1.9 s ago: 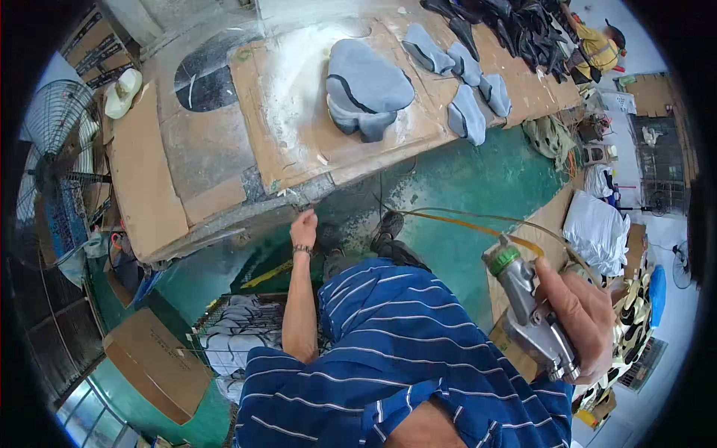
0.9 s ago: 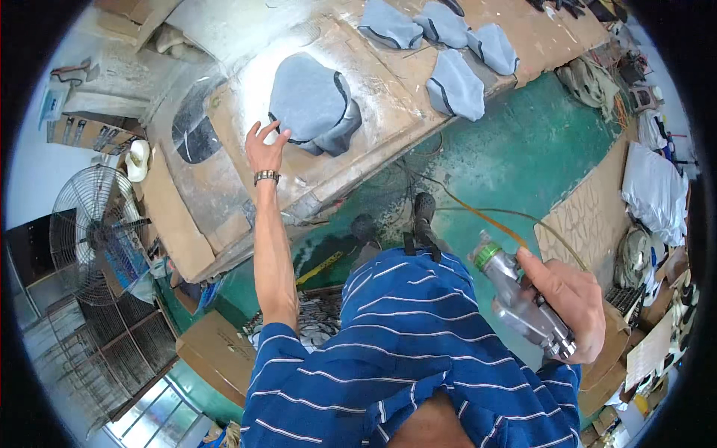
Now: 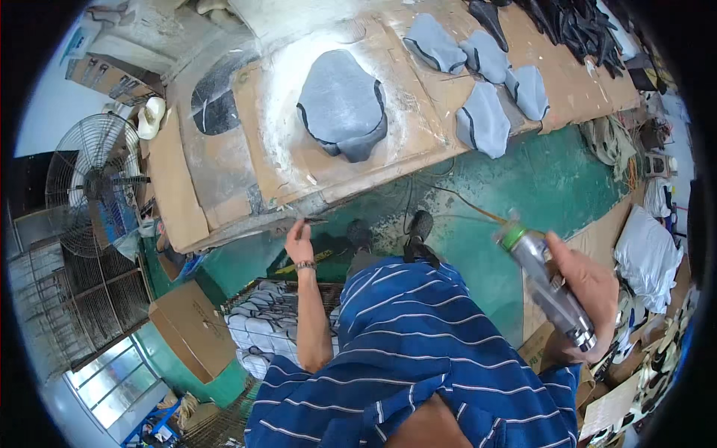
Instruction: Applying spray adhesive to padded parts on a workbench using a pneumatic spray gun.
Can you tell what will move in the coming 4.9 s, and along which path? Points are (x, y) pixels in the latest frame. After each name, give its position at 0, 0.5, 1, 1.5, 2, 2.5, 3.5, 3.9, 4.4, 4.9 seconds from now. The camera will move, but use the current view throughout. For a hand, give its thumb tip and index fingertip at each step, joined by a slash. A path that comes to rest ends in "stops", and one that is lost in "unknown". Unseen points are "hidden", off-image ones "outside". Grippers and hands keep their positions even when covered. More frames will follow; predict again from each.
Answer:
metal spray gun with green collar: (547, 284) (530, 302) (559, 315) (556, 306) (548, 302) (548, 306) (483, 316) (345, 374) (298, 407) (364, 410)
gray saddle pad with black trim: (341, 96) (341, 96) (341, 96) (335, 99) (401, 46) (447, 98) stops
left hand: (306, 226)/(300, 218) (303, 210)/(299, 203) (319, 124)/(312, 111) (311, 128)/(307, 114) (365, 34)/(365, 28) (433, 108)/(432, 88) (327, 266)/(327, 263) (318, 245)/(318, 240) (306, 203)/(305, 197) (321, 122)/(312, 109)
right hand: (534, 297)/(545, 235) (527, 312)/(542, 245) (547, 322)/(574, 268) (550, 325)/(566, 272) (540, 324)/(561, 274) (541, 325)/(563, 276) (473, 333)/(506, 257) (361, 374)/(346, 327) (305, 411)/(295, 382) (372, 412)/(375, 383)

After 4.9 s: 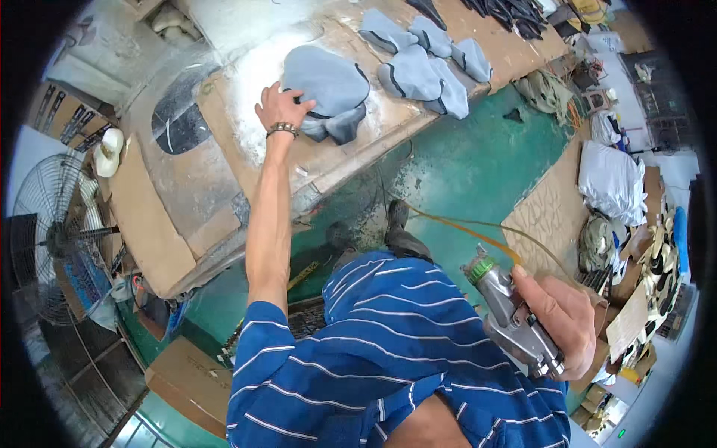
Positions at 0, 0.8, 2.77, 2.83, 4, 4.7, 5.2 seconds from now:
metal spray gun with green collar: (513, 315) (575, 222) (568, 145) (573, 143) (595, 174) (590, 178) (571, 198)
gray saddle pad with black trim: (325, 81) (325, 81) (325, 81) (325, 81) (325, 81) (354, 38) (473, 18)
left hand: (310, 104)/(298, 94) (298, 105)/(291, 92) (300, 225)/(292, 218) (300, 220)/(292, 213) (312, 105)/(306, 98) (334, 18)/(329, 14) outside
right hand: (512, 322)/(521, 263) (569, 235)/(570, 184) (574, 156)/(552, 111) (577, 159)/(556, 115) (601, 196)/(583, 153) (591, 198)/(586, 154) (572, 218)/(572, 180)

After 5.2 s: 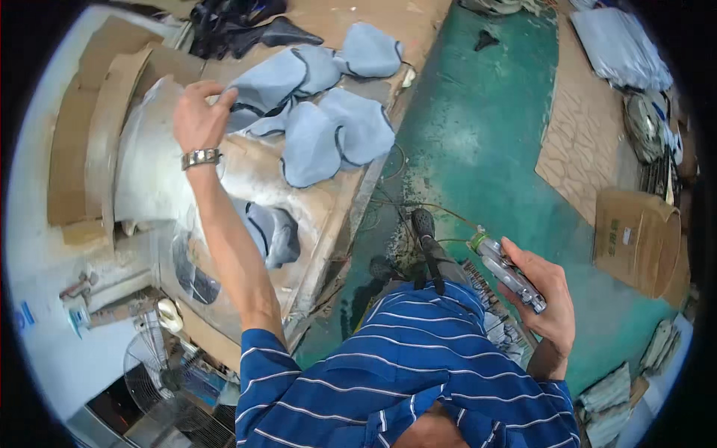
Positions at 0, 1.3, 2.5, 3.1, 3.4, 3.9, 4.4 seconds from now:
metal spray gun with green collar: (507, 271) (456, 209) (298, 389) (292, 376) (299, 361) (299, 364) (349, 362)
gray saddle pad with black trim: (269, 81) (375, 96) stops
left hand: (230, 92)/(219, 89) (351, 184)/(338, 164) (247, 401)/(214, 345) (243, 355)/(217, 328) (245, 340)/(221, 315) (251, 336)/(228, 309) (333, 411)/(255, 377)
right hand: (516, 297)/(505, 241) (450, 232)/(449, 176) (330, 397)/(296, 328) (327, 361)/(287, 374) (331, 345)/(295, 347) (336, 339)/(299, 320) (378, 340)/(351, 291)

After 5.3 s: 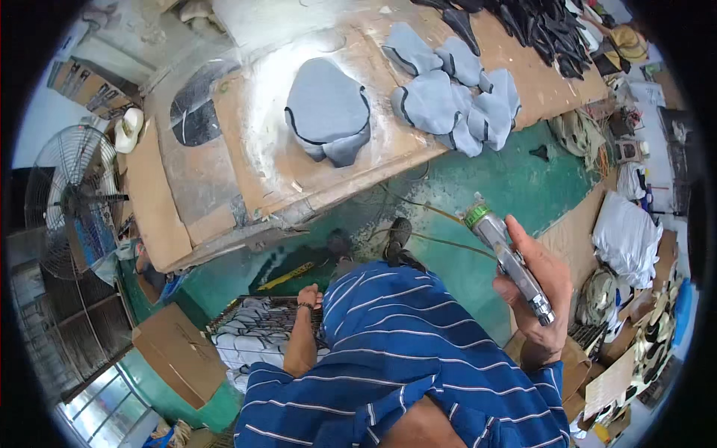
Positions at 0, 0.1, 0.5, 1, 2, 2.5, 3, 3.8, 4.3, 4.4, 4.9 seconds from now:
metal spray gun with green collar: (509, 262) (494, 267) (416, 321) (345, 389) (398, 382) (507, 319) (549, 266) (539, 239) (535, 260) (532, 271) (552, 272)
left hand: (317, 283)/(319, 289) (316, 279)/(319, 284) (308, 265)/(311, 267) (308, 267)/(311, 269) (309, 266)/(313, 270) (293, 184)/(290, 177) (317, 135)/(303, 119) (309, 132)/(297, 113) (298, 220)/(290, 210) (300, 235)/(294, 227) (294, 201)/(288, 189)
right hand: (486, 288)/(510, 217) (472, 294)/(500, 218) (387, 348)/(431, 269) (358, 388)/(340, 349) (397, 388)/(403, 351) (498, 338)/(515, 287) (544, 288)/(549, 237) (530, 265)/(538, 202) (530, 283)/(537, 218) (525, 295)/(532, 226) (540, 301)/(548, 234)

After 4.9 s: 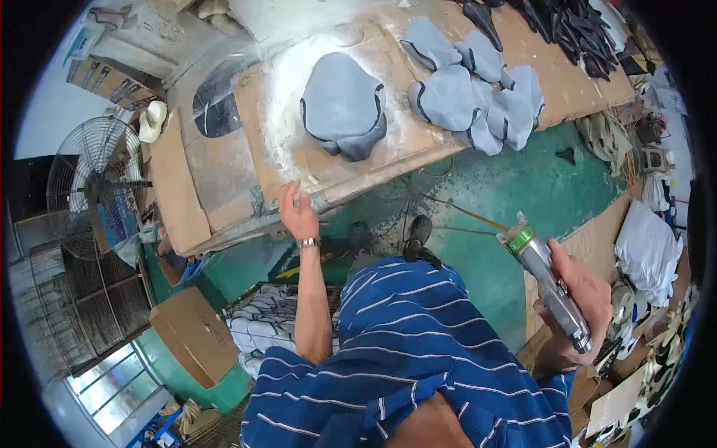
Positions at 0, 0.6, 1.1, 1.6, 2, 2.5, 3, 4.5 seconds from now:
metal spray gun with green collar: (549, 286) (572, 286) (528, 272) (417, 237) (392, 234) (470, 246) (502, 284) (410, 386)
gray saddle pad with black trim: (341, 97) (341, 97) (267, 101) (184, 101) (213, 124) stops
left hand: (306, 195)/(300, 182) (318, 128)/(313, 119) (235, 112)/(228, 106) (163, 111)/(157, 107) (211, 149)/(194, 146) (278, 223)/(277, 220) (314, 268)/(315, 262) (307, 143)/(301, 130)
right hand: (531, 317)/(549, 243) (562, 315)/(580, 249) (518, 308)/(526, 239) (406, 263)/(419, 206) (384, 259)/(396, 200) (464, 288)/(477, 204) (490, 309)/(510, 236) (400, 395)/(425, 358)

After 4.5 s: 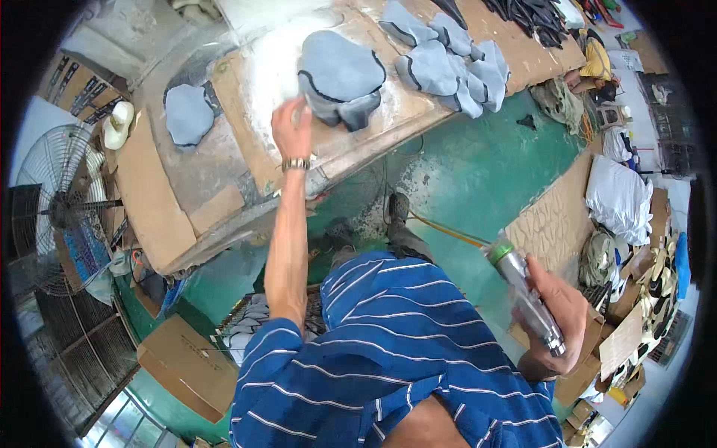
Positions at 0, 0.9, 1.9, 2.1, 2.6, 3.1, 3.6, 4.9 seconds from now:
metal spray gun with green collar: (527, 296) (579, 187) (564, 129) (570, 145) (577, 187) (584, 173) (533, 158) (552, 153)
gray saddle pad with black trim: (341, 67) (341, 67) (341, 67) (341, 67) (341, 67) (341, 67) (310, 50) (176, 96)
left hand: (310, 109)/(301, 98) (304, 99)/(297, 86) (311, 215)/(305, 212) (310, 205)/(307, 202) (290, 136)/(282, 129) (321, 94)/(313, 86) (268, 56)/(259, 53) (277, 228)/(274, 225)
right hand: (516, 315)/(534, 256) (579, 203)/(574, 157) (560, 147)/(552, 96) (570, 162)/(560, 111) (569, 199)/(569, 148) (588, 194)/(576, 144) (542, 184)/(521, 129) (554, 176)/(542, 119)

